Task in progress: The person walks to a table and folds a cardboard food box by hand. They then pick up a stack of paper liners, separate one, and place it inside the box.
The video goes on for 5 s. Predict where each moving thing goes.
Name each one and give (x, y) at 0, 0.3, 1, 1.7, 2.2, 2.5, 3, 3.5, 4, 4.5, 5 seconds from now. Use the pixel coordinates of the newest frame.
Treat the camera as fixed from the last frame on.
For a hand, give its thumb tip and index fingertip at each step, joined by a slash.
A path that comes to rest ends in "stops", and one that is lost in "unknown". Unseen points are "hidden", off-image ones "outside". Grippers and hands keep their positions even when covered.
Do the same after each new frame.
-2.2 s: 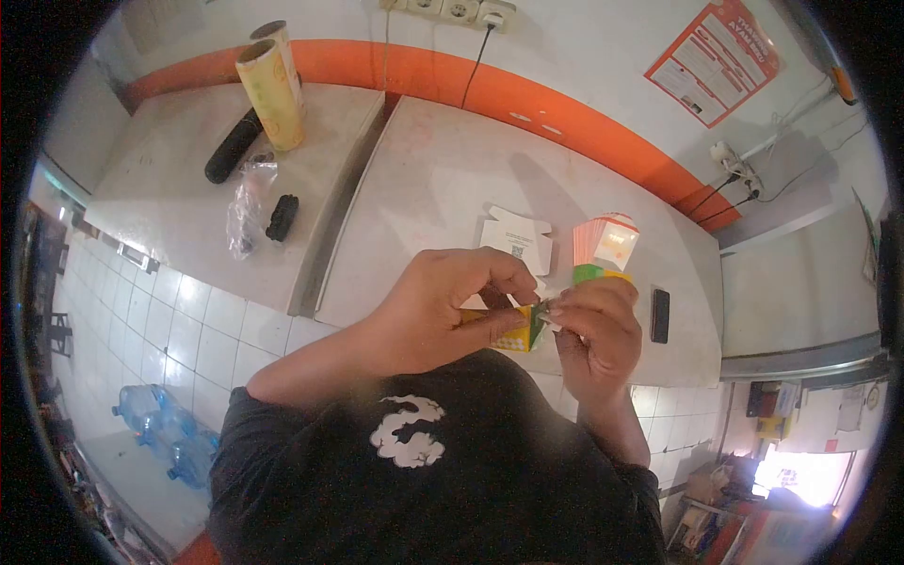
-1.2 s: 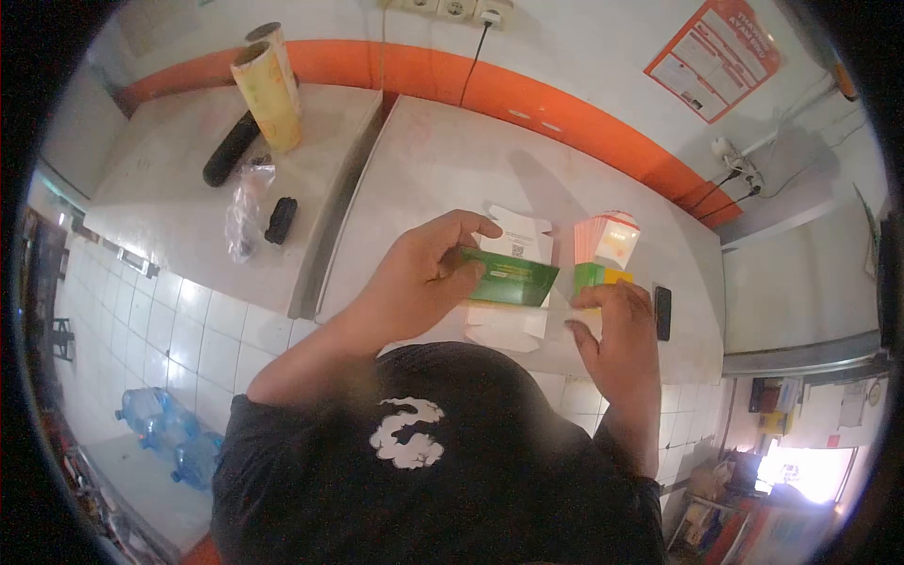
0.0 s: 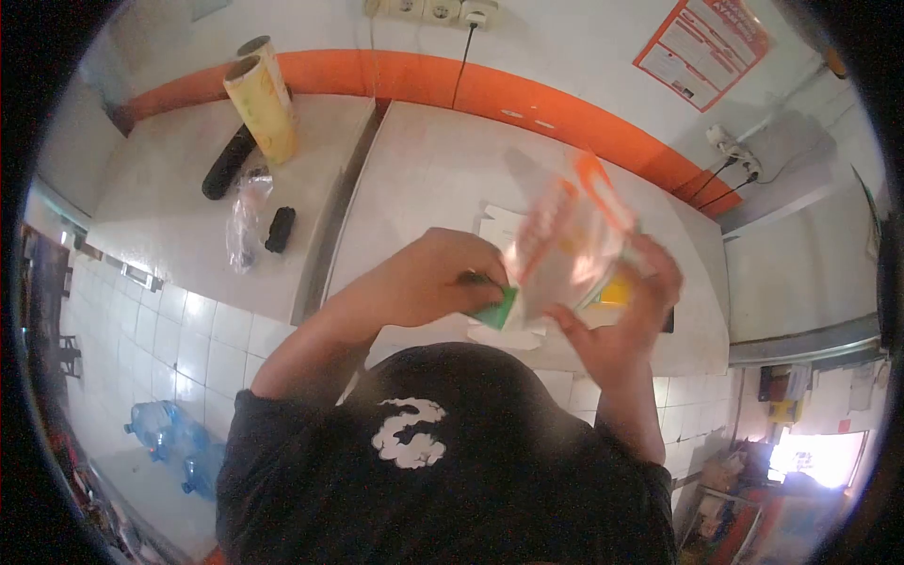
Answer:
printed cardboard food box: (558, 254) (526, 223) (498, 349) (489, 259) (509, 266) (520, 282) (508, 305) (492, 269) (490, 265) (516, 312) (508, 265)
left hand: (486, 302)/(499, 292) (470, 322)/(499, 283) (472, 350)/(490, 318) (523, 361)/(551, 339) (492, 268)/(495, 252) (514, 290)/(531, 264) (510, 316)/(510, 298) (505, 323)/(513, 315) (511, 336)/(522, 315) (506, 310)/(498, 295) (510, 319)/(521, 313)
right hand: (544, 311)/(599, 263) (538, 357)/(568, 260) (544, 334)/(550, 314) (526, 382)/(511, 348) (554, 304)/(572, 255) (543, 300)/(543, 263) (548, 320)/(558, 307) (533, 329)/(533, 305) (528, 346)/(529, 330) (559, 304)/(568, 286) (537, 325)/(539, 308)

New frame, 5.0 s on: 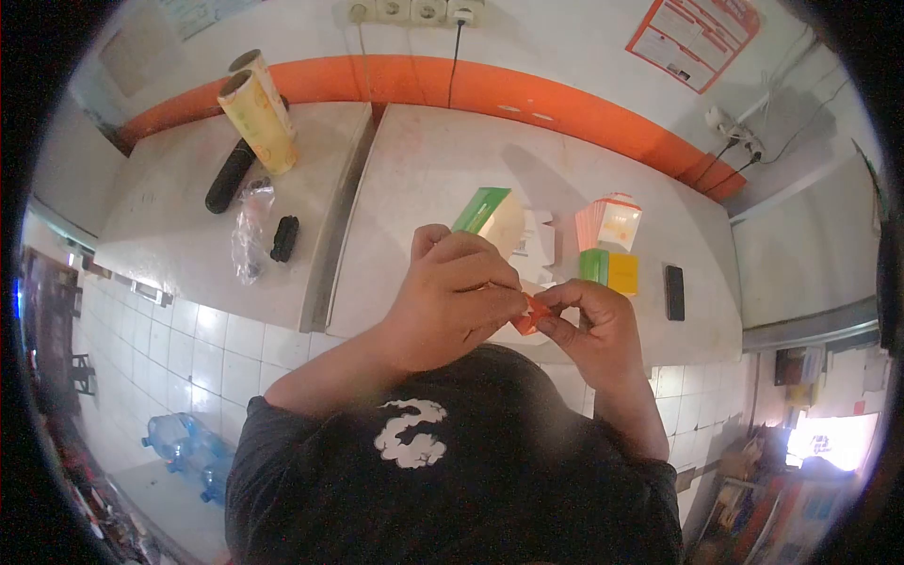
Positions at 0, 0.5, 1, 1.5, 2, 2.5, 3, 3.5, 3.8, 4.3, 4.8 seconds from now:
printed cardboard food box: (503, 261) (473, 294) (526, 295) (545, 281) (540, 284) (525, 345) (537, 287) (605, 295) (625, 307) (607, 251) (619, 239)
left hand: (508, 316)/(517, 309) (510, 343)/(524, 309) (507, 313)/(530, 270) (497, 316)/(506, 293) (513, 325)/(515, 303) (513, 376)/(522, 340) (524, 303)/(514, 284) (583, 319)/(584, 299) (620, 299)/(622, 273) (605, 256)/(585, 227) (564, 293)/(560, 258)
right hand: (536, 321)/(538, 304) (525, 351)/(521, 315) (529, 319)/(541, 270) (547, 312)/(552, 305) (548, 328)/(556, 325) (524, 357)/(523, 330) (541, 324)/(537, 306) (628, 304)/(621, 291) (645, 319)/(651, 288) (632, 257)/(638, 236) (613, 261)/(617, 234)

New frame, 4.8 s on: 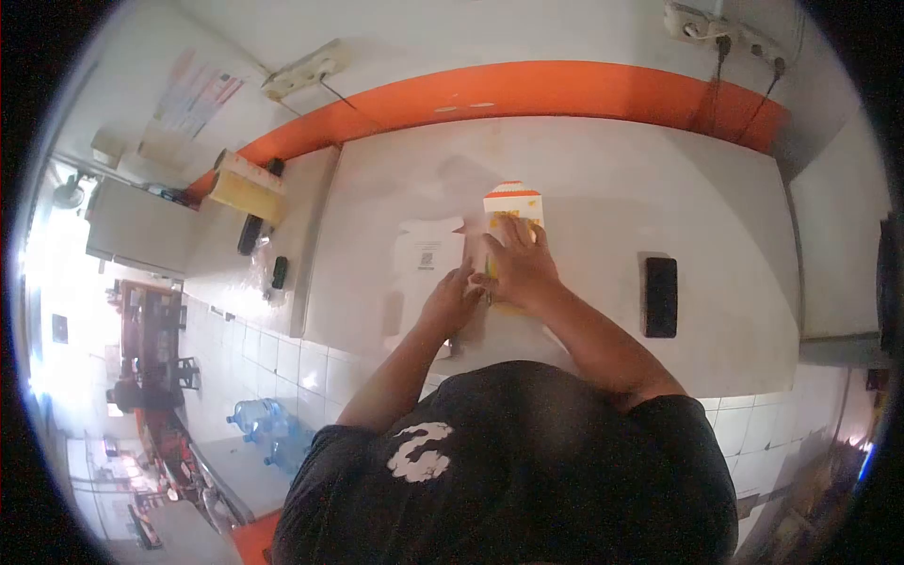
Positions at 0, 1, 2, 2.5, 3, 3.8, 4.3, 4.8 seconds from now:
printed cardboard food box: (511, 240) (511, 287) stops
printed cardboard food box: (428, 271) (390, 273) (482, 402) (495, 404) (511, 422) (519, 416) (518, 414) (536, 372)
left hand: (479, 304)/(472, 267) (345, 301)/(349, 284) (496, 420)/(505, 376) (473, 390)/(470, 380) (498, 438)/(505, 432) (494, 429)/(498, 428) (490, 417)/(494, 408) (438, 389)/(446, 342)
right hand: (483, 272)/(488, 237) (544, 360)/(553, 321) (491, 454)/(490, 444) (545, 412)/(537, 396) (528, 435)/(518, 416) (535, 429)/(525, 408) (536, 428)/(519, 409) (556, 431)/(588, 329)

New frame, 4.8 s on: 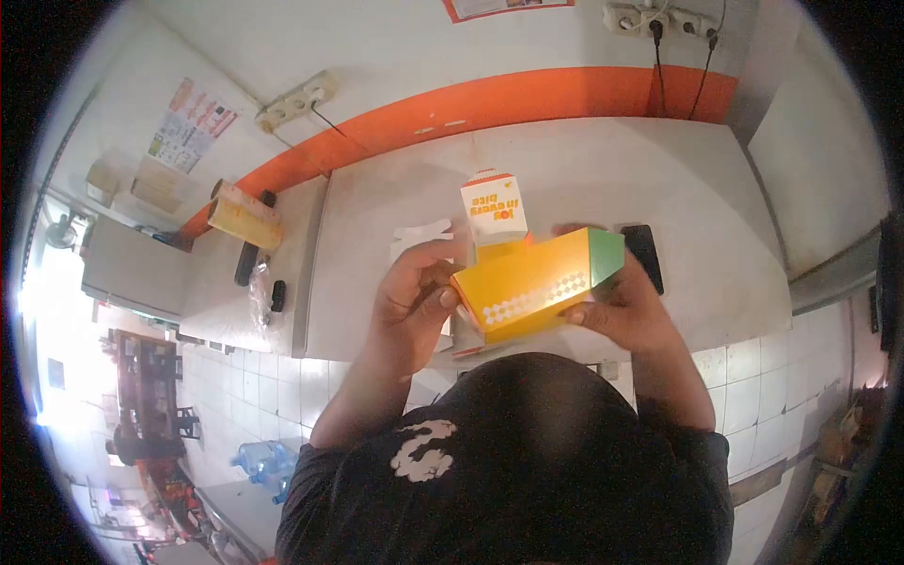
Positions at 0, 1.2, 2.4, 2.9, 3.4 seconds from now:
printed cardboard food box: (534, 285) (512, 341) (495, 339) (515, 339) (501, 367)
left hand: (450, 296)/(453, 248) (508, 339)/(503, 310) (482, 323)/(482, 300) (495, 332)/(500, 323) (510, 355)/(508, 348)
right hand: (563, 323)/(569, 230) (546, 322)/(537, 321) (559, 339)/(551, 341) (559, 344)/(535, 335) (550, 370)/(544, 367)

